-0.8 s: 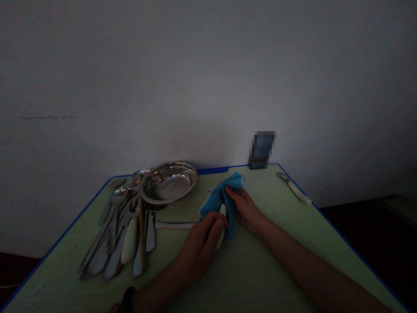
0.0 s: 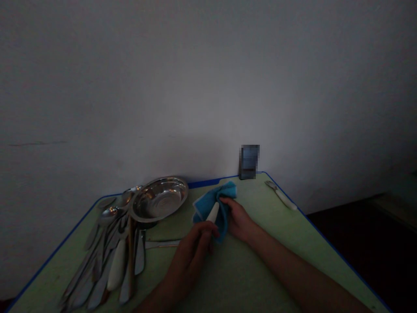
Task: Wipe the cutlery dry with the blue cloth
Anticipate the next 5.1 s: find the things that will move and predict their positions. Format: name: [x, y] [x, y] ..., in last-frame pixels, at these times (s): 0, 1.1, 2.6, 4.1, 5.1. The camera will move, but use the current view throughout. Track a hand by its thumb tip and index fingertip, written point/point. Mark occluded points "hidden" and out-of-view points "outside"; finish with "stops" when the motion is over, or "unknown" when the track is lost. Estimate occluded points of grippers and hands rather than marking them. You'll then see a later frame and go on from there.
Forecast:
left hand: [209, 234]/[216, 233] [213, 242]/[223, 241] [212, 240]/[218, 235] [210, 238]/[215, 234] [194, 226]/[203, 225]
right hand: [218, 199]/[217, 200] [225, 191]/[215, 200] [217, 200]/[215, 199] [219, 203]/[218, 200] [213, 205]/[216, 197]

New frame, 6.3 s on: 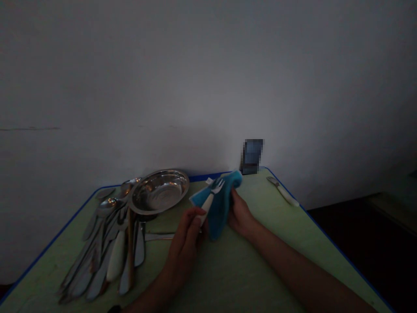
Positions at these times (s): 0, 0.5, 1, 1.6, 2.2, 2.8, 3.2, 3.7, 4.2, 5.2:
white-handled fork: [207, 205] [213, 216] [214, 222] [215, 227] [215, 229] [214, 228] [215, 226] [213, 214] [211, 218] [211, 220]
left hand: [200, 218]/[204, 216] [211, 225]/[209, 215] [216, 230]/[219, 226] [214, 231]/[219, 234] [216, 234]/[219, 239] [212, 231]/[217, 236] [214, 232]/[216, 228] [205, 224]/[212, 220] stops
right hand: [229, 184]/[217, 188] [222, 189]/[219, 192] [220, 191]/[217, 196] [222, 188]/[216, 198] [223, 186]/[217, 194] [225, 186]/[218, 195] [223, 186]/[217, 193] [232, 182]/[220, 185] [223, 188]/[218, 192] [222, 188]/[217, 191]

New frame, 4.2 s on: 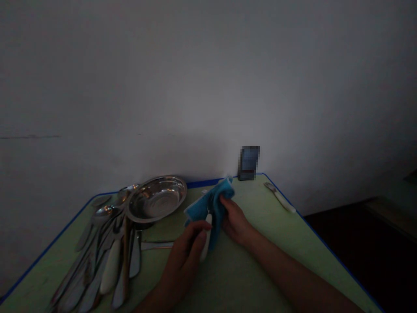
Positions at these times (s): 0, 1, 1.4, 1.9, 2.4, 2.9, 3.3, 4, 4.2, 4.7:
right hand: [220, 195]/[215, 199] [219, 195]/[215, 198] [219, 195]/[214, 199] [219, 196]/[214, 199] [219, 195]/[214, 199] [219, 195]/[214, 199] [218, 196]/[213, 199] [215, 202]/[213, 202] [215, 201]/[214, 203] [222, 194]/[218, 198]

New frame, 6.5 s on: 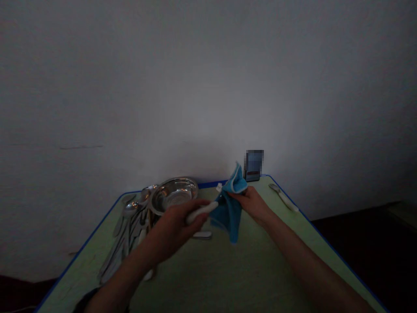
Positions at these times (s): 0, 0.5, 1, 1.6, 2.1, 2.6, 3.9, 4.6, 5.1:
blue cloth: [230, 203] [223, 214] [212, 216] [223, 212] [220, 215] [225, 197] [218, 186] [216, 179] [216, 178]
white-handled fork: [208, 209] [184, 210] [160, 206] [184, 204] [176, 199] [187, 200] [188, 206] [165, 178] [181, 197]
left hand: [207, 216]/[213, 205] [165, 223]/[182, 205] [163, 216]/[166, 199] [185, 215]/[191, 199] [170, 208]/[177, 191] [187, 210]/[195, 193] [194, 212]/[191, 218] [173, 186]/[176, 187] [182, 184]/[181, 178]
right hand: [229, 192]/[225, 191] [215, 206]/[208, 203] [194, 196]/[185, 200] [206, 194]/[201, 197] [214, 210]/[209, 213] [216, 187]/[212, 187] [215, 172]/[210, 182] [218, 179]/[212, 181] [218, 183]/[209, 177]

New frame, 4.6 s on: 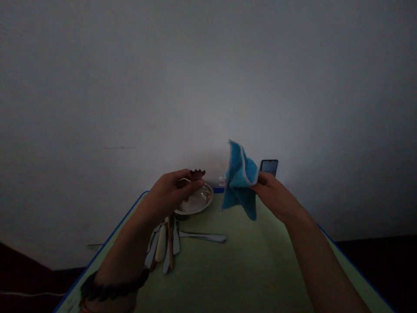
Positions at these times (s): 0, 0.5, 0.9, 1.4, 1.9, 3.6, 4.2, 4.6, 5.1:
blue cloth: [239, 180] [240, 179] [221, 211] [240, 221] [237, 224] [233, 178] [243, 213] [242, 207] [252, 188]
white-handled fork: [197, 176] [210, 192] [205, 187] [213, 197] [216, 201] [217, 197] [219, 196] [221, 198] [209, 193]
left hand: [203, 182]/[204, 185] [212, 181]/[210, 176] [210, 177]/[205, 177] [212, 188]/[211, 191] [219, 197]/[217, 201] [217, 205]/[223, 202] [220, 198]/[220, 203] [221, 204]/[223, 207] [199, 197]/[202, 206]
right hand: [241, 180]/[235, 182] [242, 183]/[234, 178] [232, 209]/[217, 208] [235, 214]/[232, 205] [232, 211]/[234, 215] [242, 169]/[234, 172] [238, 196]/[243, 205] [245, 195]/[245, 202] [254, 177]/[249, 184]

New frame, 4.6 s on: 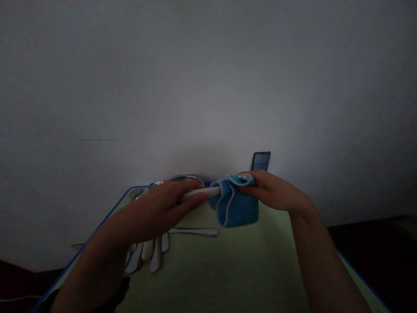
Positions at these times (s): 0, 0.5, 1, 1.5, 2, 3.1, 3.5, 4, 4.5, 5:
blue cloth: [234, 201] [244, 180] [226, 198] [234, 220] [234, 190] [231, 187] [231, 201] [237, 176] [228, 192] [238, 206]
white-handled fork: [210, 191] [197, 187] [199, 189] [195, 173] [214, 175] [217, 188] [207, 190] [201, 191] [210, 197] [208, 198]
left hand: [209, 198]/[213, 202] [184, 191]/[189, 201] [202, 194]/[211, 196] [189, 175]/[196, 175] [210, 186]/[218, 178] [214, 203]/[215, 198] [204, 202]/[212, 191] [194, 201]/[208, 187] [211, 203]/[223, 194] [212, 202]/[222, 199]
right hand: [237, 187]/[237, 195] [247, 168]/[241, 176] [223, 182]/[221, 181] [223, 205]/[230, 210] [244, 173]/[238, 180] [239, 173]/[232, 173] [240, 185]/[233, 166] [248, 183]/[239, 169] [224, 211]/[218, 176] [247, 179]/[219, 175]

